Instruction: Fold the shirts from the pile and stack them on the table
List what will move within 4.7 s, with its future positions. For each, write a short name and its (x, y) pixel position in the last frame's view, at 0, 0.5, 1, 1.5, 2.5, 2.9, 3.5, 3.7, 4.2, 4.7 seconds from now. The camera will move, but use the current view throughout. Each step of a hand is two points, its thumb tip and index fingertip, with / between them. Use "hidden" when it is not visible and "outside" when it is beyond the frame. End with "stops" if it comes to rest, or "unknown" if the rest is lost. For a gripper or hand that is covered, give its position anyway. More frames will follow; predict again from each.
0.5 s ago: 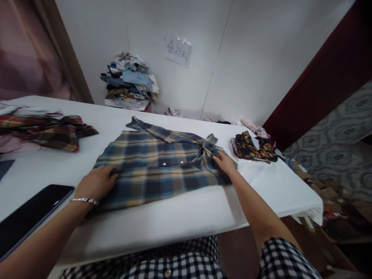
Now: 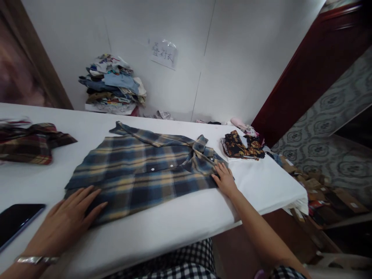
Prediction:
blue and tan plaid shirt: (150, 170) (153, 169) (160, 174) (167, 172) (154, 170) (156, 170) (151, 171) (151, 171) (152, 170) (148, 169)
right hand: (213, 176)/(212, 167) (202, 177)/(201, 167) (201, 176)/(200, 167) (203, 175)/(202, 166) (205, 173)/(204, 167) (209, 171)/(207, 169) (219, 174)/(214, 170) (218, 174)/(214, 170) (217, 176)/(213, 173) (195, 176)/(193, 167)

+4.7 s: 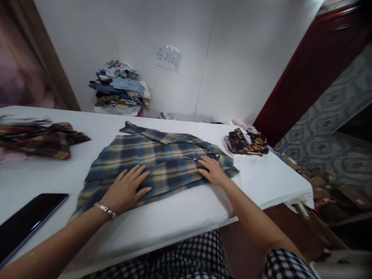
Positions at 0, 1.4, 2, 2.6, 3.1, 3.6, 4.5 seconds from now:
blue and tan plaid shirt: (158, 163) (162, 167) (165, 171) (161, 171) (165, 175) (161, 172) (157, 173)
left hand: (147, 186)/(148, 174) (146, 186)/(147, 177) (152, 133)/(145, 136) (152, 131)/(149, 132) (188, 162)/(191, 166) (130, 149)/(136, 147) (118, 151)/(122, 154)
right hand: (202, 170)/(199, 162) (188, 161)/(188, 152) (177, 170)/(178, 161) (177, 170)/(177, 160) (197, 151)/(196, 146) (198, 148)/(197, 149) (224, 124)/(218, 120)

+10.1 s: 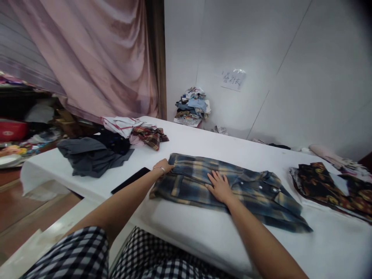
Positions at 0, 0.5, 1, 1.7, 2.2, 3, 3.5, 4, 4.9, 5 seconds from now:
blue and tan plaid shirt: (230, 188) (231, 190) (230, 189) (229, 188) (207, 185) (205, 184) (205, 183) (208, 185) (222, 189) (224, 188)
right hand: (206, 183)/(208, 173) (206, 185)/(207, 174) (228, 169)/(228, 161) (222, 175)/(219, 167) (242, 174)/(239, 169) (276, 189)/(277, 192) (230, 173)/(232, 165) (199, 181)/(199, 171) (218, 171)/(213, 167) (225, 173)/(216, 170)

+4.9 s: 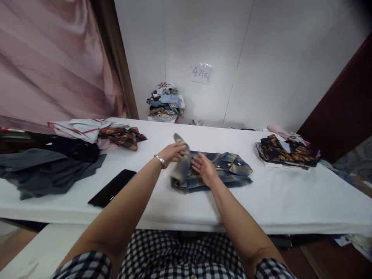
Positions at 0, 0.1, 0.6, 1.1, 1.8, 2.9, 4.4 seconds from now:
blue and tan plaid shirt: (206, 170) (208, 169) (210, 168) (209, 170) (206, 173) (206, 173) (196, 173)
left hand: (184, 147)/(182, 149) (190, 146)/(188, 146) (190, 163)/(188, 158) (191, 165)/(188, 159) (191, 166)/(186, 158) (209, 150)/(204, 152) (197, 153)/(192, 158)
right hand: (201, 156)/(195, 154) (206, 156)/(199, 156) (211, 163)/(213, 155) (213, 168)/(212, 160) (211, 171)/(210, 163) (226, 188)/(222, 182) (213, 178)/(224, 170)

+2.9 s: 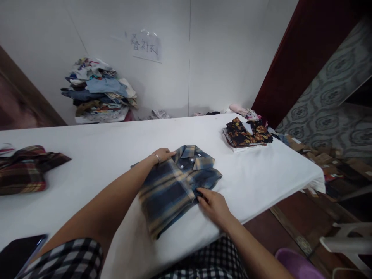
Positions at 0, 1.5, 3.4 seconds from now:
blue and tan plaid shirt: (176, 184) (160, 194) (159, 200)
left hand: (174, 152)/(170, 156) (156, 165)/(152, 172) (131, 194)/(134, 190)
right hand: (200, 198)/(196, 191) (182, 197)/(195, 175) (196, 192)/(199, 176)

